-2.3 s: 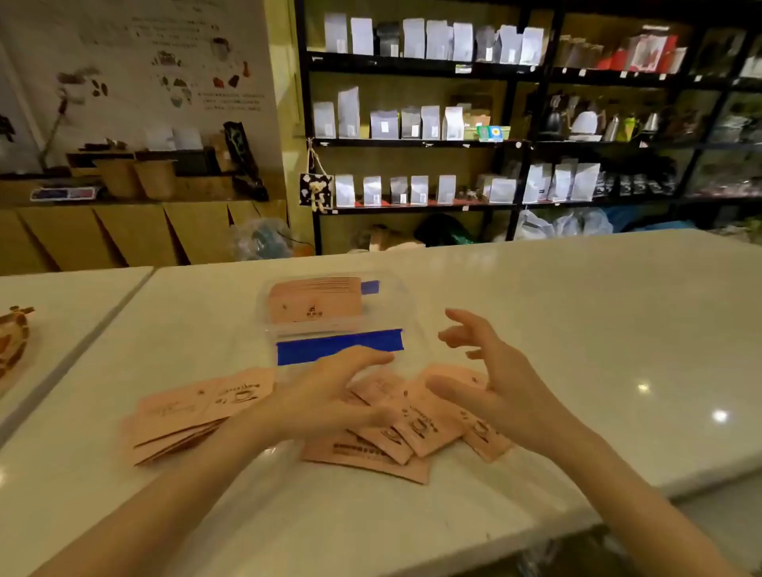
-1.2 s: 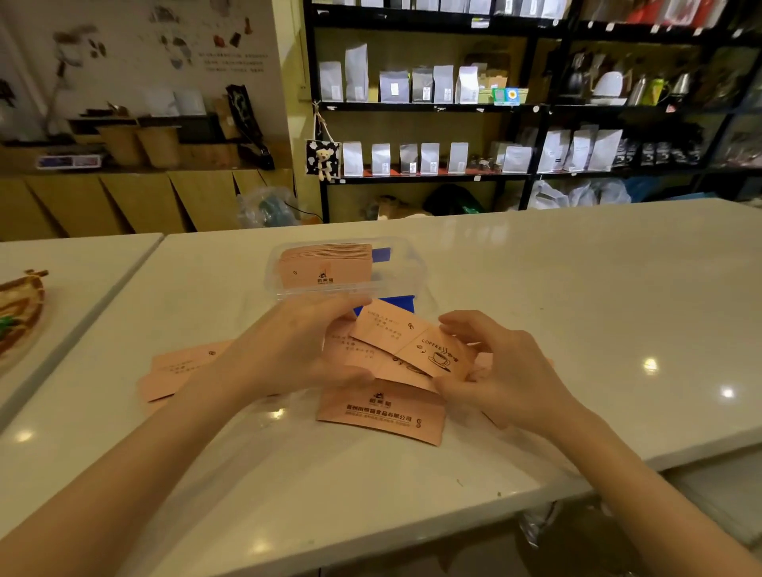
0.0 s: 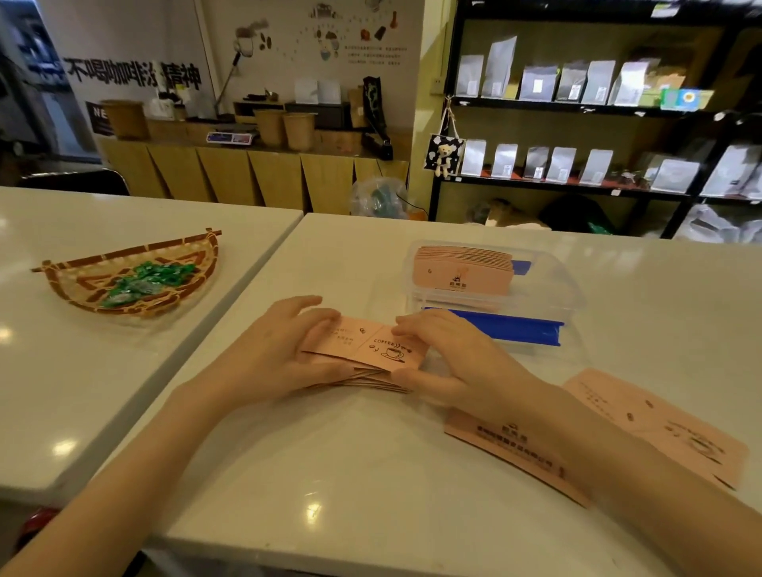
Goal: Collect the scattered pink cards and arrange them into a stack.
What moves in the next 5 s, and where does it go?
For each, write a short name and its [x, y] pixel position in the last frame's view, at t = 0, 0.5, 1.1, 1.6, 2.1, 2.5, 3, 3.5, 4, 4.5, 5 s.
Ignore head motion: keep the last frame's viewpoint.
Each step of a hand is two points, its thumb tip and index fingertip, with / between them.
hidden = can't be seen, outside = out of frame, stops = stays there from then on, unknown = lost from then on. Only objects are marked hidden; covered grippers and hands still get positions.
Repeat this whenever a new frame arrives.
pink card with bold Chinese text: [518, 452] [518, 452] [532, 446] [546, 412] [406, 321] [355, 342] hidden hidden hidden hidden hidden
pink card with cup logo: [595, 404] [595, 404] [628, 427] [630, 371] [465, 276] [380, 305] [377, 340] [353, 335] stops
pink card with cup logo: [661, 422] [661, 422] [661, 422] [661, 422] [661, 422] [661, 422] [661, 422] [661, 422] [675, 428] [666, 425] [603, 338]
left hand: [361, 372]/[350, 309] [554, 424]/[576, 350] [546, 473]/[555, 420] [559, 448]/[566, 387] [417, 354]/[422, 259] [367, 361]/[359, 290] [376, 371]/[370, 302] [582, 368]/[588, 311] [656, 444]/[665, 385] [641, 430]/[644, 399] [591, 346]/[577, 311]
right hand: [389, 370]/[382, 321] [573, 376]/[562, 327] [635, 465]/[630, 413] [642, 401]/[648, 369] [477, 298]/[479, 269] [381, 331]/[384, 293] [386, 360]/[376, 329] [575, 341]/[567, 305] [687, 448]/[684, 391] [689, 452]/[675, 418] [636, 363]/[618, 333]

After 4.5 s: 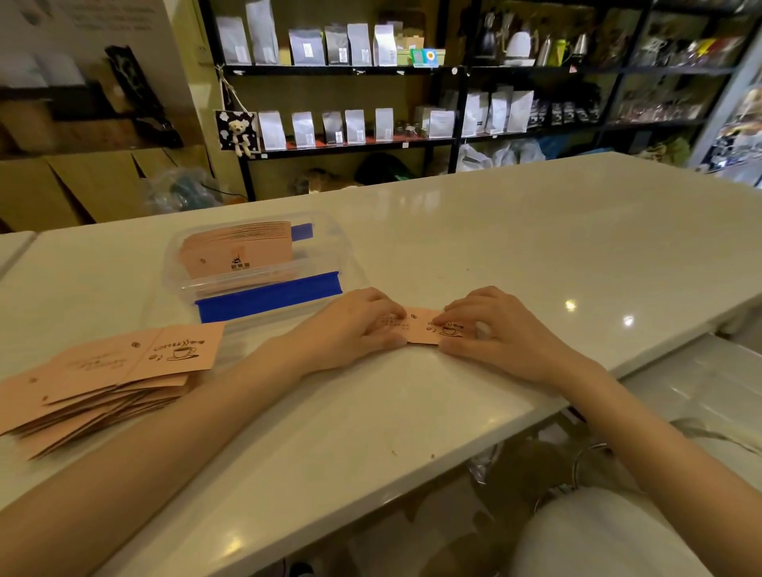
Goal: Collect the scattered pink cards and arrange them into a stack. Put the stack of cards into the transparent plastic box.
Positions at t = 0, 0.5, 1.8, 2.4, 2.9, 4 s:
stack of pink cards: [105, 393] [105, 393] [105, 393] [108, 385] [102, 390] [218, 345]
pink card with cup logo: [423, 326] [336, 276] [106, 369] [119, 370] [119, 381] hidden
left hand: [408, 338]/[411, 312] [326, 286]/[321, 258] [51, 357]/[59, 335] [83, 385]/[96, 353] [63, 400]/[100, 376] [209, 365]/[196, 309]
right hand: [439, 340]/[430, 318] [364, 289]/[350, 267] [153, 304]/[138, 303] [143, 342]/[185, 351] [139, 371]/[163, 329] [270, 361]/[251, 301]

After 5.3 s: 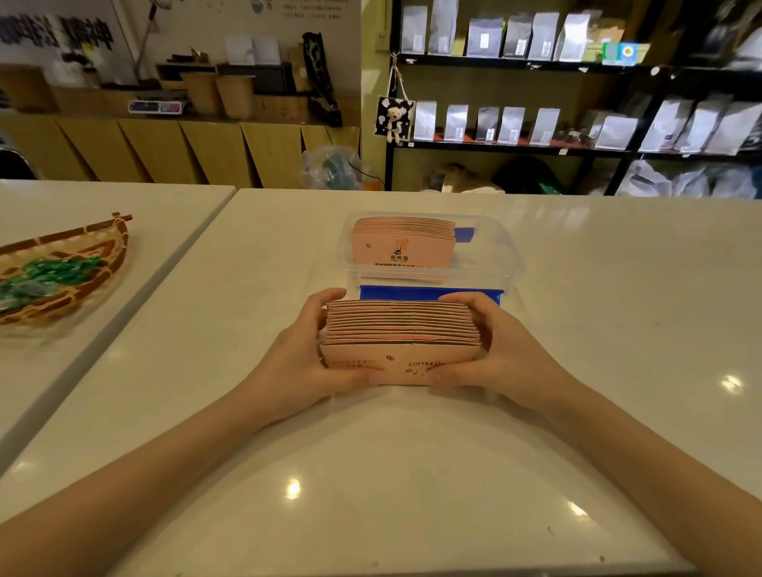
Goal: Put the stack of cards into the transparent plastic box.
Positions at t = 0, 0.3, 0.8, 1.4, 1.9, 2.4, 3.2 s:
stack of pink cards: [400, 341] [403, 341] [402, 345] [415, 215] [408, 254] [405, 263] [400, 260]
left hand: [388, 386]/[361, 288] [395, 378]/[373, 302] [372, 365]/[380, 318] [380, 224]/[389, 180] [380, 262]/[382, 236] [380, 265]/[380, 244] [370, 260]/[379, 233]
right hand: [424, 377]/[430, 300] [412, 385]/[419, 308] [435, 371]/[421, 320] [444, 226]/[435, 192] [433, 263]/[433, 236] [430, 266]/[431, 243] [421, 256]/[420, 232]

